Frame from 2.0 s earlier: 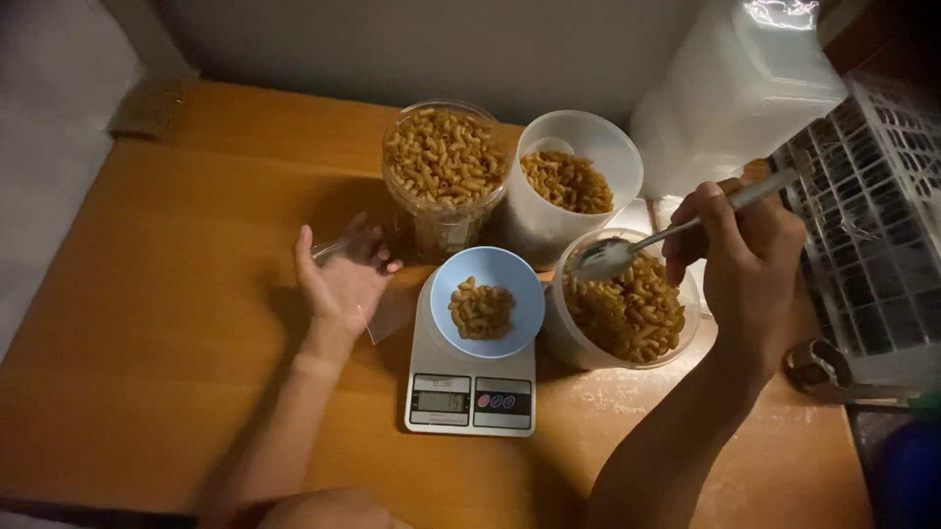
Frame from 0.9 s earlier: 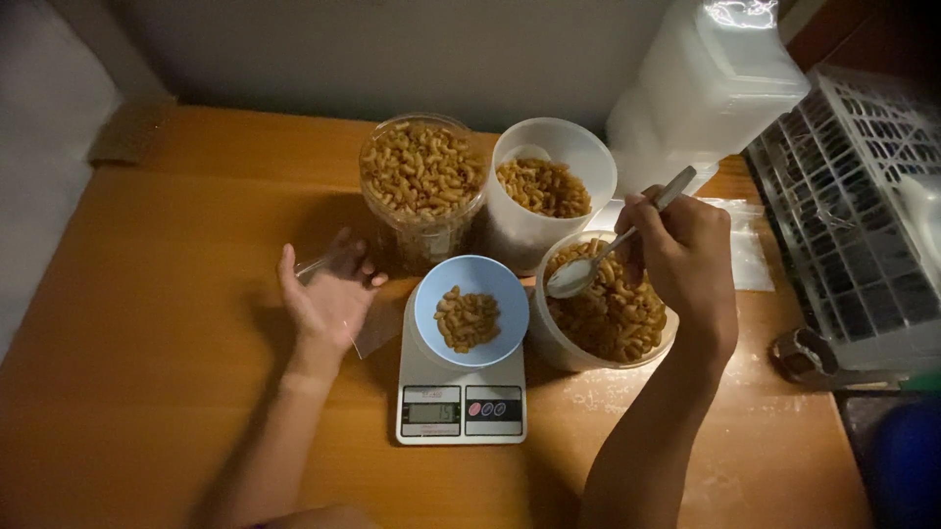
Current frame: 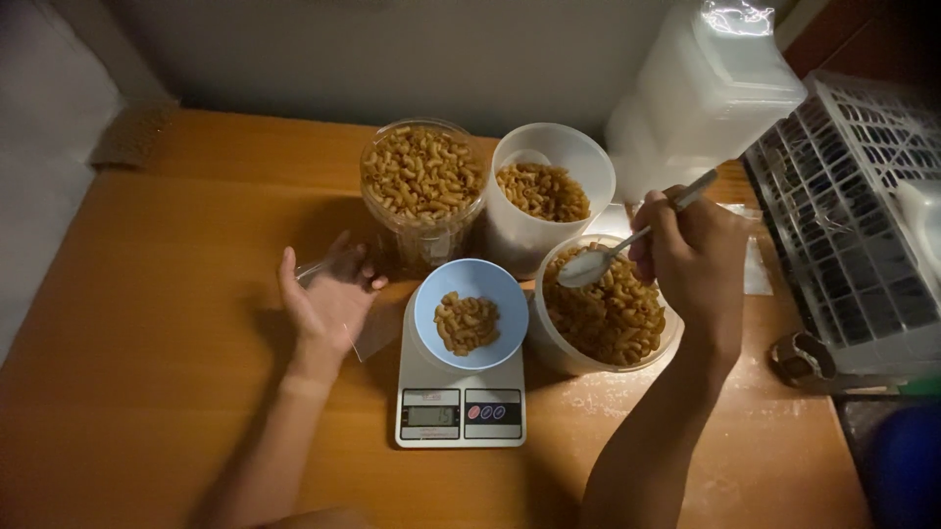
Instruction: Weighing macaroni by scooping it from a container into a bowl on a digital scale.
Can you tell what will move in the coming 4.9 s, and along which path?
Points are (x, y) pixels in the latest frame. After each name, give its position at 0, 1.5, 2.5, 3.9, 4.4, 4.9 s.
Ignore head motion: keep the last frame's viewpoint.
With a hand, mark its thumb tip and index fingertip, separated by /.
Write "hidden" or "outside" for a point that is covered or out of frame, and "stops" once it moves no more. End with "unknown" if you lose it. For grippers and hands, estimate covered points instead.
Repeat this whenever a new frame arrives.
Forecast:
metal spoon: (635, 237) (612, 236) (615, 240) (606, 245) (611, 241) (627, 236)
right hand: (648, 195)/(628, 233) (627, 191)/(607, 230) (626, 201)/(611, 238) (613, 205)/(596, 243) (621, 201)/(607, 237) (639, 192)/(623, 237)

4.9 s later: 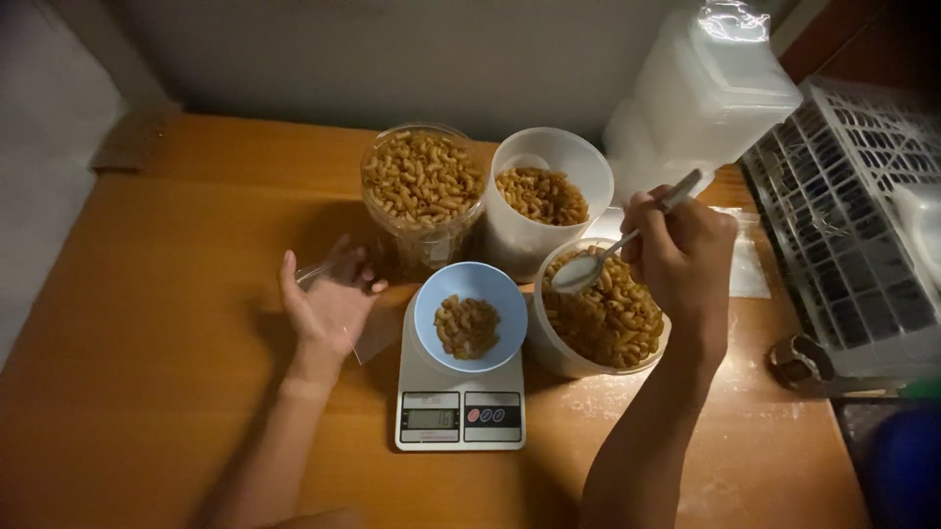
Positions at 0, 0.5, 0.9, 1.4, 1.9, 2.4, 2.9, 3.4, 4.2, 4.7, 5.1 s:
metal spoon: (625, 240) (599, 247) (604, 254) (596, 250) (614, 248) (603, 247) (601, 255) (621, 244) (612, 243) (598, 251) (602, 246)
right hand: (637, 196)/(621, 240) (604, 207)/(595, 245) (609, 211)/(595, 258) (592, 211)/(586, 255) (624, 203)/(610, 242) (610, 203)/(600, 250) (603, 212)/(593, 257) (630, 198)/(616, 245) (630, 190)/(612, 238) (602, 212)/(590, 249) (606, 208)/(592, 246)

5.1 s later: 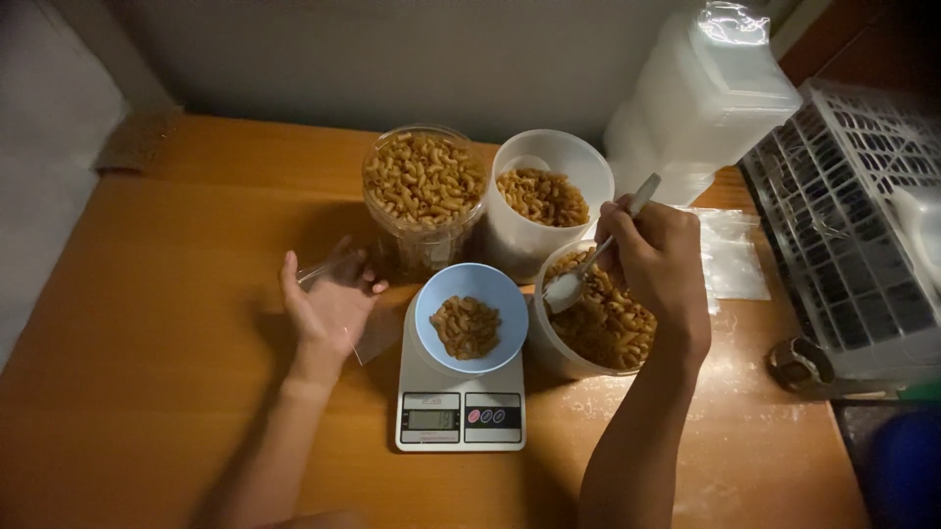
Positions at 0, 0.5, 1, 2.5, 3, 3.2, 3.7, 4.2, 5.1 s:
metal spoon: (603, 247) (631, 236) (640, 246) (633, 250) (615, 248) (619, 248) (613, 250) (626, 244) (629, 242)
left hand: (286, 252)/(348, 239) (278, 255)/(345, 236) (297, 248)/(351, 237) (311, 244)/(354, 236) stops
right hand: (608, 209)/(593, 247) (655, 191)/(631, 230) (666, 214)/(651, 243) (641, 220)/(623, 247) (634, 219)/(611, 242) (634, 216)/(613, 242) (624, 218)/(605, 243) (640, 213)/(620, 244) (649, 208)/(633, 239)

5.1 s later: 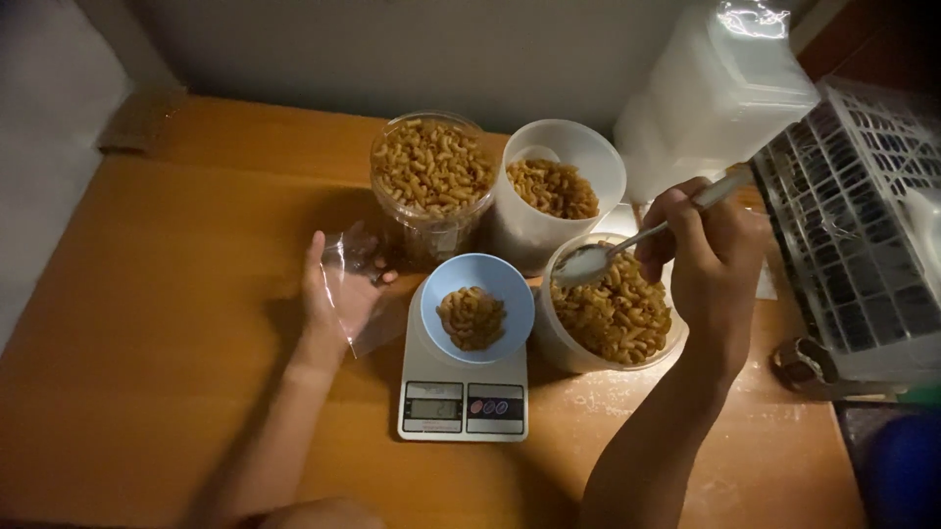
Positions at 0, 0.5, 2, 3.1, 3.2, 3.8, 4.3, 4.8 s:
metal spoon: (647, 232) (660, 235) (678, 240) (635, 235) (630, 237) (628, 235) (662, 226) (715, 218)
right hand: (669, 198)/(650, 230) (696, 204)/(670, 222) (706, 204)/(676, 236) (655, 204)/(632, 233) (649, 203)/(629, 232) (646, 201)/(624, 234) (685, 186)/(657, 221) (819, 197)/(761, 209)

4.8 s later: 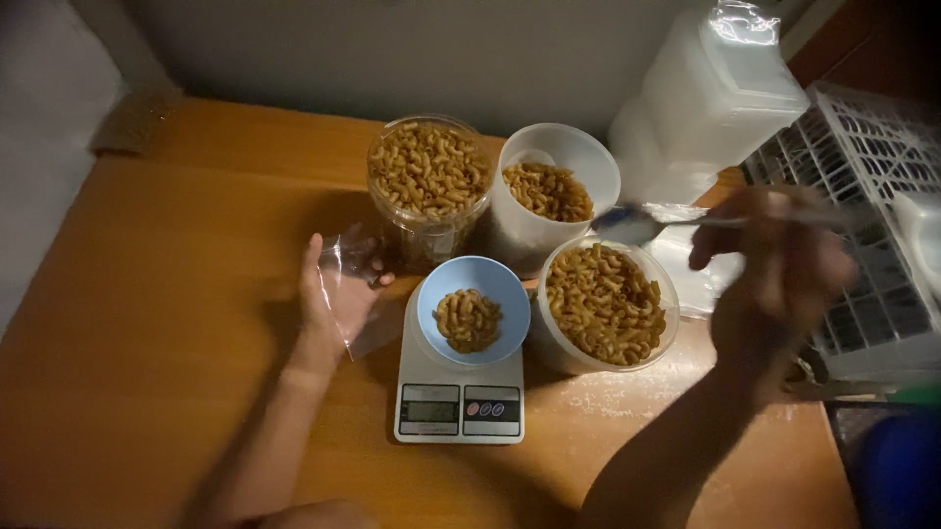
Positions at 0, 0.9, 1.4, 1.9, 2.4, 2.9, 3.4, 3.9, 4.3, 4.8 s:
metal spoon: (703, 222) (782, 419) (621, 388) (690, 356) (678, 341) (678, 341) (678, 341) (678, 341) (678, 341) (626, 346)
small clear plastic bag: (356, 295) (354, 297) (345, 301) (342, 307) (352, 297) (338, 322) (342, 313) (336, 296) stops
left hand: (318, 233)/(358, 230) (313, 234)/(354, 236) (304, 237)/(344, 237) (296, 251)/(337, 245) (303, 245)/(345, 241) (278, 279)/(320, 259) (279, 260)/(328, 248) (277, 235)/(329, 218) (288, 237)/(345, 230) (295, 245)/(335, 228)
right hand: (800, 201)/(747, 213) (651, 344)/(759, 392) (607, 404)/(602, 416) (668, 405)/(764, 382) (531, 338)/(531, 288) (559, 342)/(561, 327) (875, 423)/(847, 380) (718, 336)/(663, 299) (683, 359)/(661, 321) (669, 330)/(645, 336)

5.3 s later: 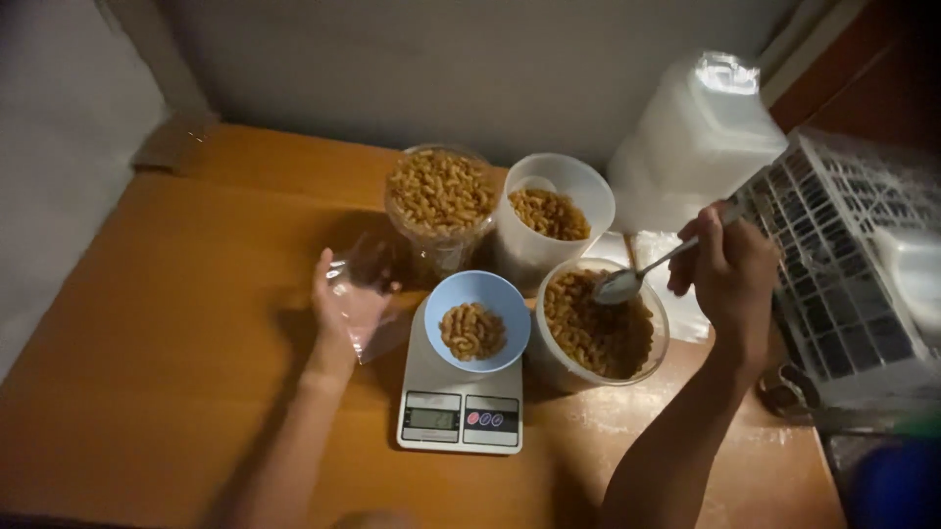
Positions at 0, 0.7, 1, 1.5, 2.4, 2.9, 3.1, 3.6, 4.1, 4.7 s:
metal spoon: (665, 259) (615, 256) (629, 255) (625, 252) (613, 259) (653, 249) (630, 253) (620, 250) (656, 262) (623, 256)
right hand: (704, 206)/(675, 238) (650, 215)/(624, 240) (674, 214)/(647, 237) (659, 205)/(635, 238) (652, 212)/(624, 238) (699, 202)/(671, 237) (651, 207)/(637, 243) (656, 205)/(627, 241) (695, 215)/(687, 245) (660, 211)/(635, 241)

